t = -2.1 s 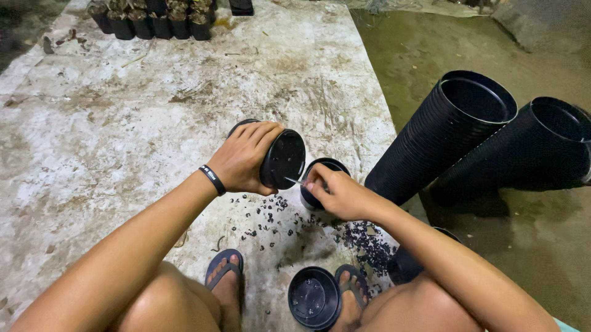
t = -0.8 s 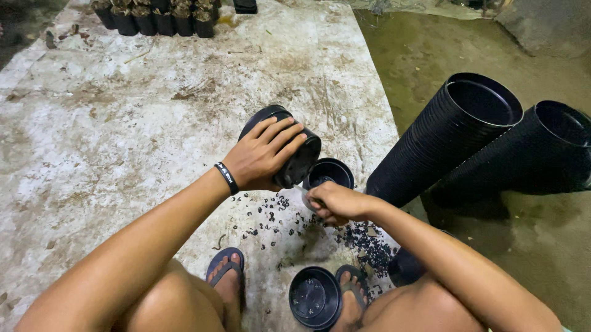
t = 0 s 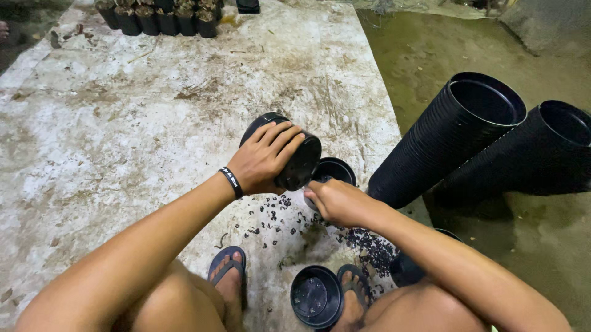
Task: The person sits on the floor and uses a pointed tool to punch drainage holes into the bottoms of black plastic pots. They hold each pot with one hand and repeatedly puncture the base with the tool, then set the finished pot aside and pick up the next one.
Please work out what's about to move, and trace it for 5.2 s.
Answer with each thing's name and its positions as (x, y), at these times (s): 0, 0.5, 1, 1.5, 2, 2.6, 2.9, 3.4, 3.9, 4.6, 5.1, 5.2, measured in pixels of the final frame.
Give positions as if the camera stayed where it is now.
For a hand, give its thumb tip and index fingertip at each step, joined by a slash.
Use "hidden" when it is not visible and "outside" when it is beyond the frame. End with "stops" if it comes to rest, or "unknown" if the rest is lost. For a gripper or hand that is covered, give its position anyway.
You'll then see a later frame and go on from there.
small black plastic pot: (283, 150) (287, 140) (276, 153) (280, 167) (280, 167) (275, 160) (282, 164) (281, 165) (287, 173) (292, 163) (307, 167) (314, 169)
pointed metal tool: (307, 189) (311, 186) (313, 182) (316, 182) (313, 183) (315, 185) (320, 173) (314, 181) (309, 173) (337, 160) (357, 152) (357, 153)
left hand: (284, 187)/(303, 135) (291, 170)/(308, 142) (280, 183)/(273, 121) (284, 196)/(287, 133) (284, 196)/(286, 134) (282, 190)/(283, 129) (287, 193)/(282, 129) (286, 194)/(281, 132) (291, 202)/(292, 138) (286, 197)/(282, 130) (292, 202)/(285, 141) (285, 203)/(278, 150)
right hand: (309, 196)/(317, 198) (315, 178)/(310, 200) (321, 185)/(321, 200) (325, 189)/(325, 180) (319, 191)/(325, 184) (319, 191)/(328, 192) (313, 192)/(317, 187) (315, 200)/(308, 187) (303, 189)/(309, 189) (333, 170)/(331, 172) (342, 167)/(349, 166) (339, 167)/(350, 166)

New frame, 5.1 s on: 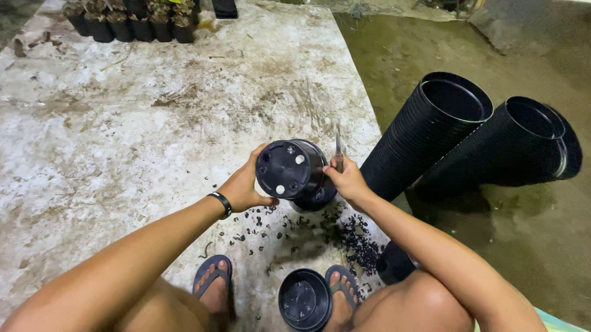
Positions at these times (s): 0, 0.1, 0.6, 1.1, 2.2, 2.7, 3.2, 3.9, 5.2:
small black plastic pot: (289, 169) (296, 171) (319, 180) (315, 186) hidden (314, 185) stops
small black plastic pot: (305, 300) (305, 300) (305, 300) (304, 301) (293, 188) (281, 191) (270, 183) stops
pointed metal tool: (339, 152) (338, 153) (316, 186) (315, 206) (315, 161) (304, 162) (314, 169) (313, 172) (306, 176)
left hand: (276, 205)/(267, 144) (269, 206)/(260, 153) (255, 237)/(258, 214) outside (280, 208)/(259, 150) (286, 224)/(286, 155) (279, 217)/(283, 152) (275, 222)/(285, 159) (270, 221)/(293, 166)
right hand: (324, 167)/(332, 166) (322, 167)/(332, 166) (316, 193)/(320, 187) (320, 213)/(325, 207) (300, 210)/(311, 165) (299, 196)/(305, 160) (316, 180)/(323, 172) (316, 177)/(326, 173) (307, 180)/(323, 188)

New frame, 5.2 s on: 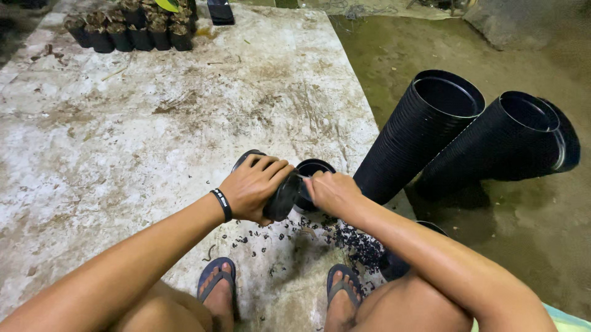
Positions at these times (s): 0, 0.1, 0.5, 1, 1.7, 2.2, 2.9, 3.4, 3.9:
small black plastic pot: (267, 186) (265, 185) (265, 181) (261, 180) (260, 176) (258, 175) (262, 173) (253, 184) (259, 180)
left hand: (270, 223)/(291, 168) (263, 221)/(291, 172) (267, 214)/(277, 156) (263, 215)/(279, 159) (262, 211)/(276, 154) (262, 207)/(281, 161) (262, 211)/(281, 159) (260, 207)/(253, 148) (265, 208)/(260, 146)
right hand: (306, 181)/(323, 189) (304, 185)/(319, 195) (302, 179)/(310, 176) (313, 182)/(316, 177) (305, 173)/(309, 175) (306, 182)/(311, 180) (306, 173)/(305, 190) (313, 182)/(319, 190) (315, 193)/(318, 185)

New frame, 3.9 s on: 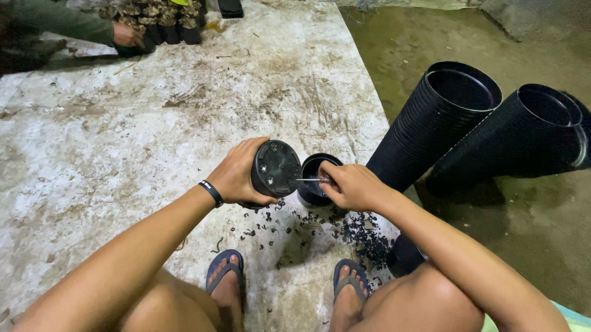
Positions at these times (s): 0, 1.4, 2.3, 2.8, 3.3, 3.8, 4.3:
small black plastic pot: (268, 172) (271, 169) (266, 161) (266, 156) (263, 150) (264, 154) (268, 141)
pointed metal tool: (316, 180) (305, 181) (304, 175) (304, 184) (303, 172) (305, 179) (309, 171)
left hand: (273, 200)/(269, 138) (276, 198)/(277, 138) (271, 193)/(275, 133) (271, 190)/(280, 134) (274, 185)/(277, 125) (273, 190)/(282, 134) (275, 179)/(284, 135)
right hand: (324, 187)/(326, 178) (306, 187)/(322, 183) (318, 186)/(315, 178) (308, 183)/(306, 195) (316, 175)/(323, 170) (306, 187)/(309, 187) (314, 167)/(314, 185)

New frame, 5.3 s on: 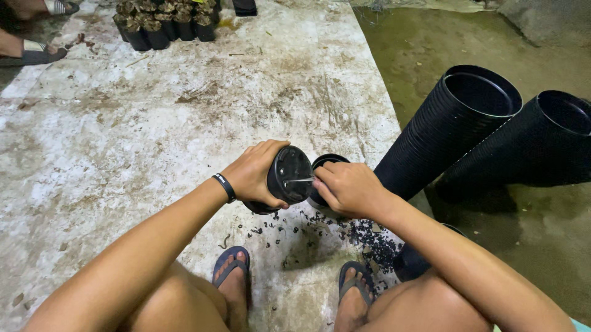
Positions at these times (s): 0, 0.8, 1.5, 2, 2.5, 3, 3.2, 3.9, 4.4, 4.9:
small black plastic pot: (281, 178) (286, 171) (285, 179) (285, 182) (274, 168) (277, 166) (278, 167) (280, 152) (290, 154) (295, 167)
pointed metal tool: (307, 180) (333, 157) (304, 178) (303, 178) (302, 179) (304, 177) (302, 176) (304, 178) (304, 179) (305, 183)
left hand: (283, 205)/(288, 144) (285, 203)/(289, 139) (288, 209)/(295, 147) (288, 211)/(294, 149) (280, 201)/(297, 148) (281, 200)/(291, 142) (282, 202)/(294, 144) (289, 186)/(295, 131) (291, 193)/(300, 135) (295, 198)/(302, 144)
right hand: (315, 185)/(321, 180) (335, 163)/(341, 158) (311, 186)/(317, 176) (311, 183)/(311, 166) (304, 186)/(316, 185) (312, 184)/(314, 180) (322, 190)/(316, 179) (308, 186)/(319, 184) (308, 181)/(308, 199) (309, 186)/(316, 197)

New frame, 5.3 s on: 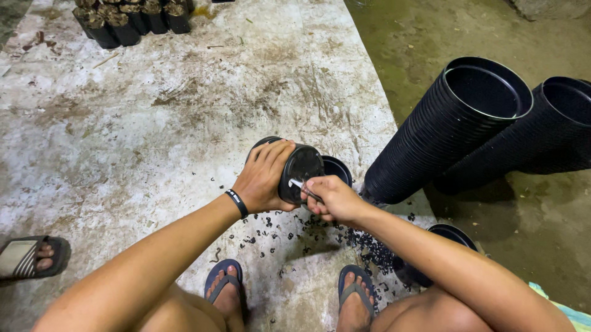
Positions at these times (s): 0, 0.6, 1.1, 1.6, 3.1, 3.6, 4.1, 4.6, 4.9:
small black plastic pot: (289, 172) (288, 178) (288, 186) (289, 185) (287, 184) (279, 181) (282, 182) (303, 179) (311, 173)
pointed metal tool: (306, 189) (316, 182) (311, 169) (307, 173) (307, 186) (304, 186) (321, 175) (346, 154) (362, 146)
left hand: (293, 204)/(291, 145) (293, 208)/(283, 145) (297, 215)/(290, 151) (296, 215)/(295, 154) (293, 215)/(297, 155) (289, 212)/(294, 155) (286, 212)/(285, 151) (295, 218)/(294, 147) (293, 213)/(286, 144)
right hand: (309, 182)/(306, 198) (316, 186)/(319, 181) (298, 188)/(305, 185) (301, 188)/(304, 190) (315, 194)/(318, 186) (306, 192)/(319, 188) (324, 181)/(335, 183) (341, 161)/(337, 165) (346, 158)/(355, 156)

